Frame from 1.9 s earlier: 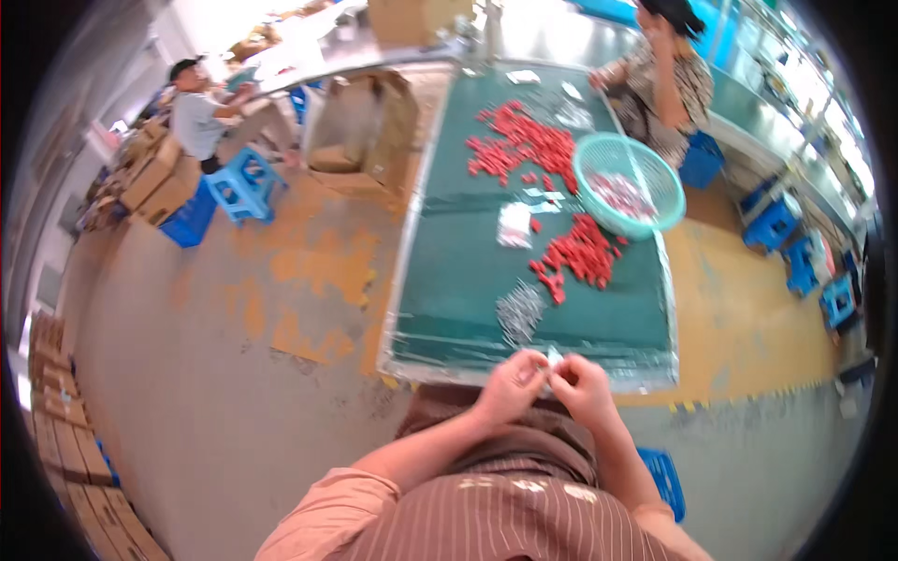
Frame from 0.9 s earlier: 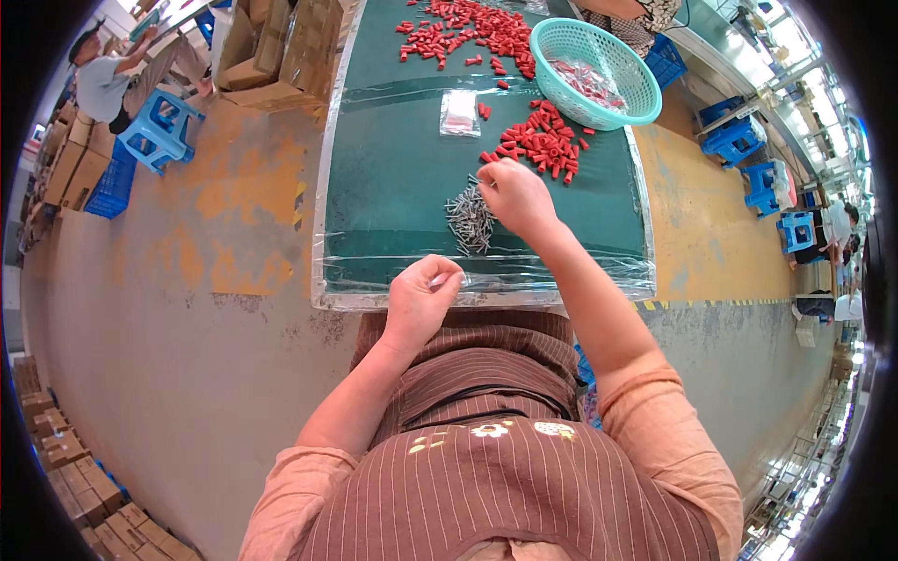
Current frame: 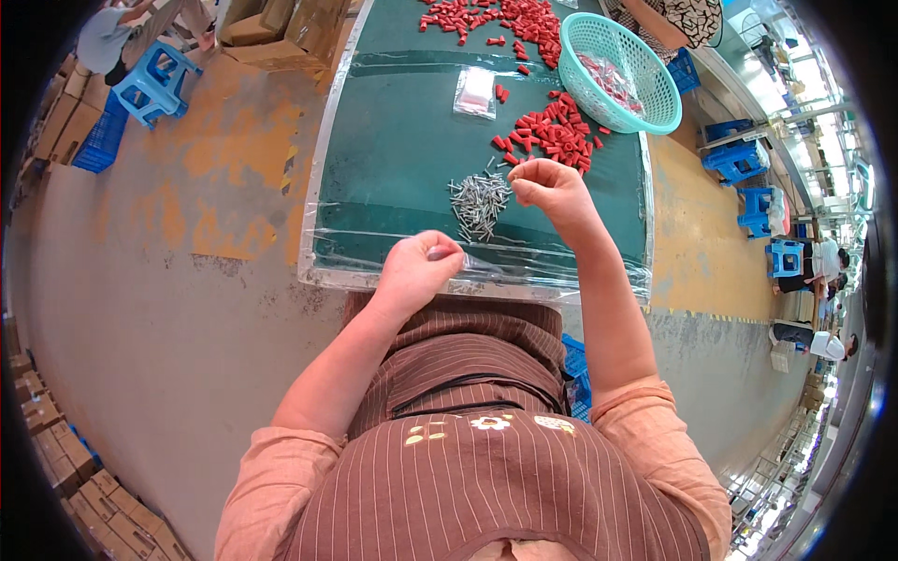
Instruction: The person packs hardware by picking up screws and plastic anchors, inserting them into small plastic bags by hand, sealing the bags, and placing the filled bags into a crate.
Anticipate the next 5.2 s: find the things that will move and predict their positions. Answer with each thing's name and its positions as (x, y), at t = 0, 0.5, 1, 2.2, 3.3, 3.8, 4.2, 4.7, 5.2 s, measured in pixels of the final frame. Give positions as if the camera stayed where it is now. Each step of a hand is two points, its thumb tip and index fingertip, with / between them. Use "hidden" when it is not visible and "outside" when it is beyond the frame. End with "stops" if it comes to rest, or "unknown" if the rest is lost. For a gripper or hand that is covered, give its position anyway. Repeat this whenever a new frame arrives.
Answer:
small clear plastic bag: (474, 262) (487, 246) (497, 249) (472, 225) (485, 237) (491, 225) (509, 244) stops
small bundle of clear bags: (439, 252) (465, 236) (466, 237) (441, 215) hidden hidden (488, 230) (480, 228) (489, 230)
pinch of silver screws: (509, 184) (488, 240) (500, 241) (470, 209) hidden hidden hidden hidden hidden
red plastic anchor: hidden hidden hidden hidden hidden (506, 222) (523, 235) (508, 234) hidden
left hand: (463, 260)/(461, 260) (482, 245)/(478, 244) (481, 243)/(476, 243) (466, 219)/(460, 221) (475, 240)/(466, 241) (484, 223)/(472, 228) (504, 238)/(495, 238) (505, 234)/(491, 237) (509, 237)/(500, 237)
right hand: (513, 187)/(512, 184) (494, 252)/(493, 243) (512, 251)/(509, 239) (478, 218)/(479, 209) (538, 196)/(539, 187) (511, 232)/(514, 221) (523, 243)/(527, 232) (542, 242)/(539, 234) (531, 251)/(534, 240)

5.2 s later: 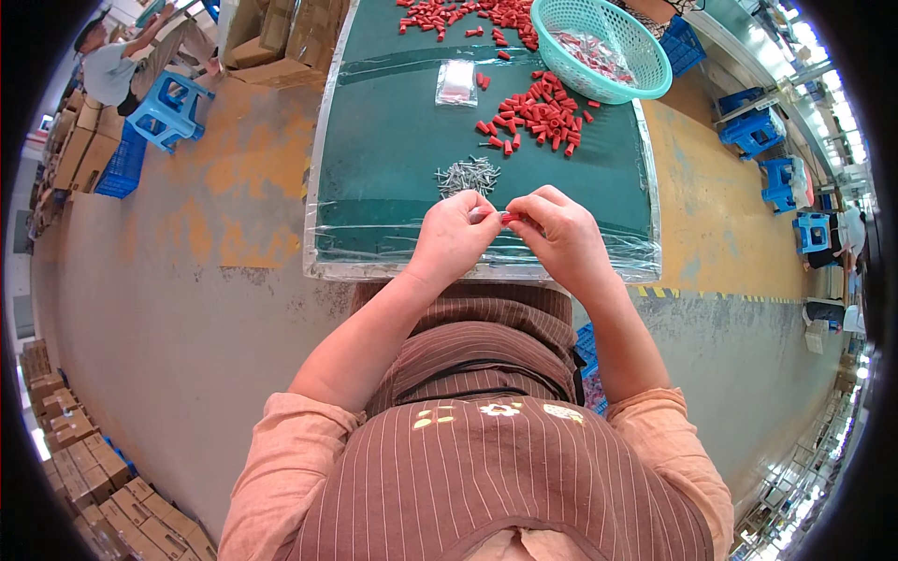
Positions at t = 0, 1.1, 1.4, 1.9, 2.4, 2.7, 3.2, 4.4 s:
small clear plastic bag: (504, 226) (507, 234) (514, 232) (514, 247) (518, 250) (517, 243) (526, 240) hidden
small bundle of clear bags: (477, 213) (483, 220) (480, 225) (481, 235) (480, 238) (474, 238) (478, 238) (511, 242)
left hand: (497, 218)/(490, 219) (503, 225)/(499, 226) (510, 236)/(508, 231) (502, 245)/(501, 245) (513, 250)/(512, 254) (508, 239)/(512, 240) (518, 239)/(518, 236) (529, 242)/(539, 241)
right hand: (515, 228)/(517, 217) (517, 251)/(514, 240) (517, 245)/(520, 238) (521, 259)/(533, 253) (531, 261)/(540, 254) (531, 248)/(532, 238) (540, 242)/(537, 239) (572, 278)/(573, 261)

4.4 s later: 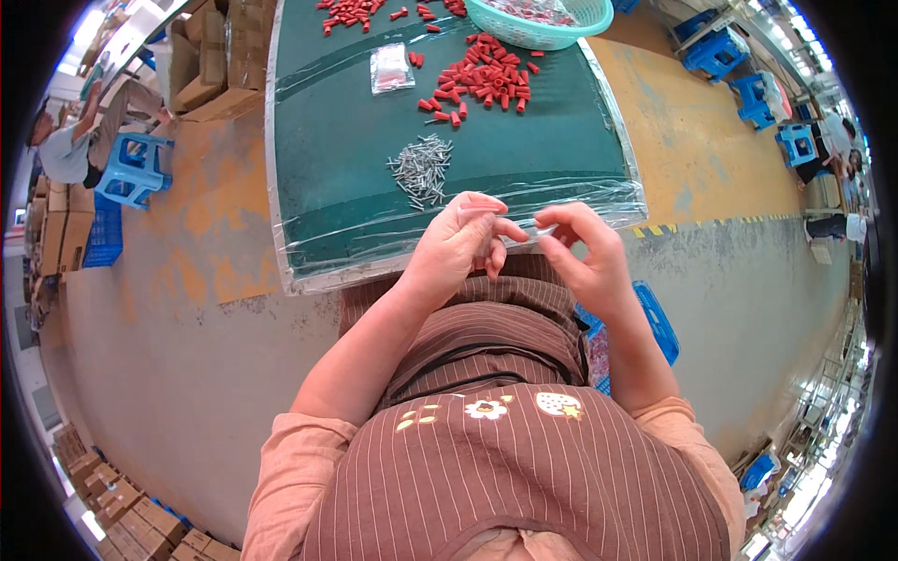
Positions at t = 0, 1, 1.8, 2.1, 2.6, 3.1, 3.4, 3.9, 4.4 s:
small clear plastic bag: (535, 231) (464, 198) (479, 202) (484, 213) (494, 224) (441, 228) (431, 215) (420, 209) (423, 212)
small bundle of clear bags: (474, 215) (422, 206) (448, 214) (462, 227) (463, 234) (423, 232) (399, 231) (389, 227) (386, 230)
left hand: (492, 211)/(504, 207) (453, 202)/(459, 198) (478, 209)/(477, 213) (485, 224)/(477, 222) (491, 230)/(485, 234) (444, 222)/(444, 227) (417, 222)/(418, 224) (409, 219)/(410, 221) (406, 220)/(405, 223)
right hand: (548, 237)/(545, 220) (482, 201)/(483, 203) (496, 206)/(502, 198) (492, 216)/(493, 214) (503, 221)/(504, 221) (457, 234)/(456, 229) (449, 139)/(441, 127) (444, 130)/(446, 131) (453, 146)/(452, 144)

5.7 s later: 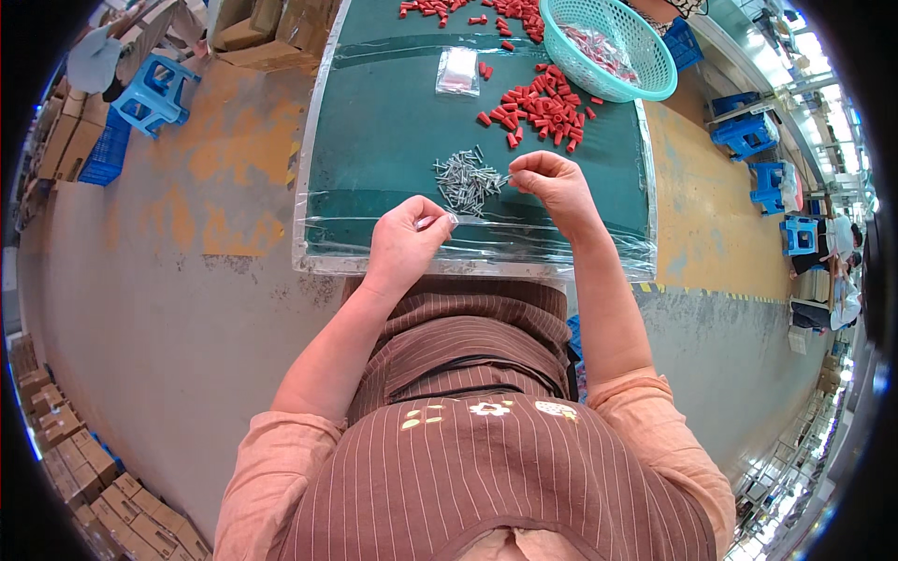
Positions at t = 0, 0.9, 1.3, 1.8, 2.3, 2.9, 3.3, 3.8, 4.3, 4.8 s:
small clear plastic bag: (460, 220) (448, 221) (463, 218) (479, 216) (478, 213) (451, 195) (473, 200) (483, 218) stops
small bundle of clear bags: (425, 222) (416, 224) (422, 222) (457, 210) (447, 204) (414, 199) (430, 204) (450, 210) (470, 216) (456, 216)
pinch of silver screws: (505, 178) (504, 190) (499, 185) (481, 205) hidden hidden hidden hidden hidden hidden
red plastic anchor: hidden hidden hidden hidden hidden hidden hidden hidden (502, 221) (484, 220)
red plastic anchor: hidden hidden hidden hidden hidden hidden hidden (561, 191) (561, 191) (536, 203)
left hand: (450, 220)/(444, 223) (441, 221)/(437, 225) (444, 218)/(440, 221) (477, 213)/(469, 213) (466, 201)/(464, 206) (440, 194)/(441, 195) (459, 198)/(451, 201) (490, 215)/(483, 217) (494, 220)/(486, 222) (484, 222)/(473, 223)
right hand: (516, 174)/(512, 168) (522, 190)/(522, 186) (506, 196)/(509, 194) (487, 219)/(492, 208) (491, 217)/(490, 212) (519, 152)/(522, 147) (547, 169)/(549, 166) (501, 233)/(497, 221) (517, 230)/(509, 220) (546, 195)/(545, 190)

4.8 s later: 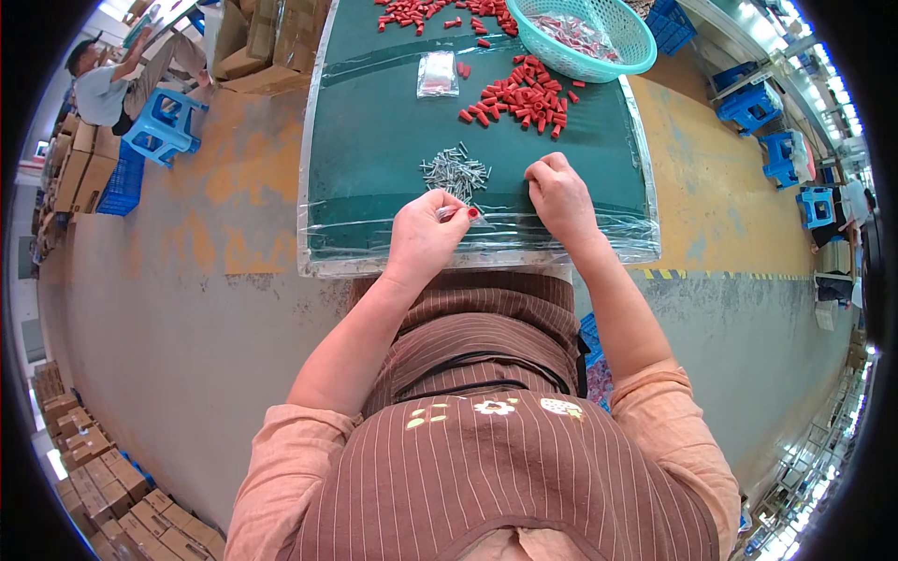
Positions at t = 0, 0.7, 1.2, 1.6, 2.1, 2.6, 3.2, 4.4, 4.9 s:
small clear plastic bag: (476, 216) (481, 222) (482, 220) (483, 216) (497, 226) (505, 220) (540, 261) hidden hidden
small bundle of clear bags: (445, 212) (453, 215) (459, 214) (461, 210) (459, 219) (459, 221) (498, 251) (470, 237) (467, 231)
red plastic anchor: (512, 188) (480, 209) (486, 208) (490, 217) (495, 228) (504, 224) hidden hidden hidden
left hand: (472, 214)/(463, 217) (481, 216)/(472, 217) (477, 213)/(471, 214) (478, 209)/(473, 212) (492, 226)/(492, 225) (501, 220)/(500, 221) (524, 250)/(524, 251) (502, 232)/(496, 245) (493, 217)/(495, 245)
right hand: (536, 183)/(535, 178) (493, 218)/(495, 211) (498, 219)/(502, 213) (502, 226)/(500, 219) (509, 228)/(509, 221) (518, 218)/(518, 202) (559, 258)/(561, 248) (510, 240)/(506, 229) (499, 237)/(489, 228)

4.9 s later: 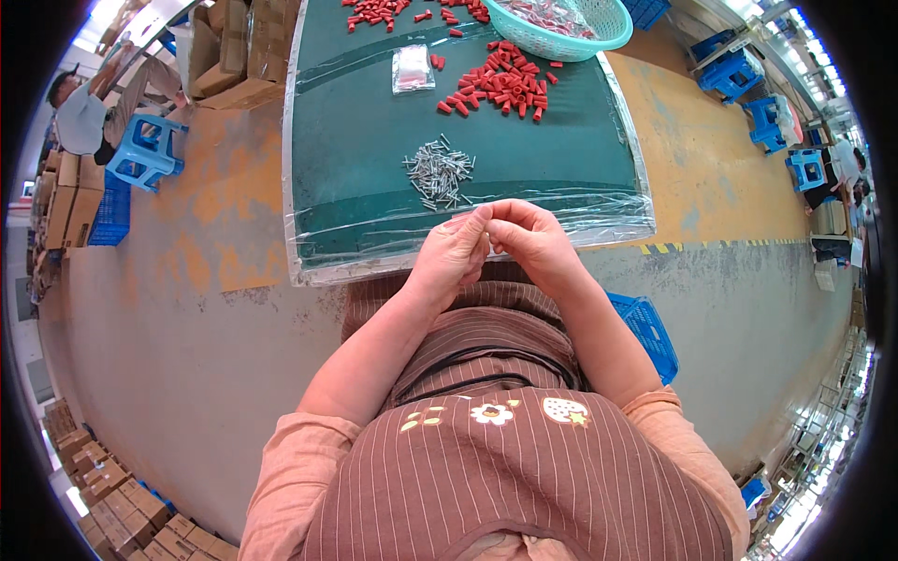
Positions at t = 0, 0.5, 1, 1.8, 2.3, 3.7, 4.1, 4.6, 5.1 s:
small clear plastic bag: hidden hidden (480, 239) (495, 213) (501, 198) (451, 203) (478, 218) (473, 211) (467, 217)
left hand: (482, 207)/(487, 235) (479, 202)/(490, 221) (474, 211)/(485, 212) (468, 212)/(478, 207) (488, 215)/(486, 216) (459, 222)/(456, 224) (483, 231)/(482, 231) (477, 222)/(476, 220) (469, 224)/(465, 222)
right hand: (490, 227)/(479, 219) (477, 228)/(469, 223) (487, 217)/(481, 218) (506, 215)/(502, 199) (513, 197)/(515, 178) (477, 224)/(476, 221) (492, 226)/(490, 229) (492, 221)/(495, 225) (477, 226)/(481, 227)

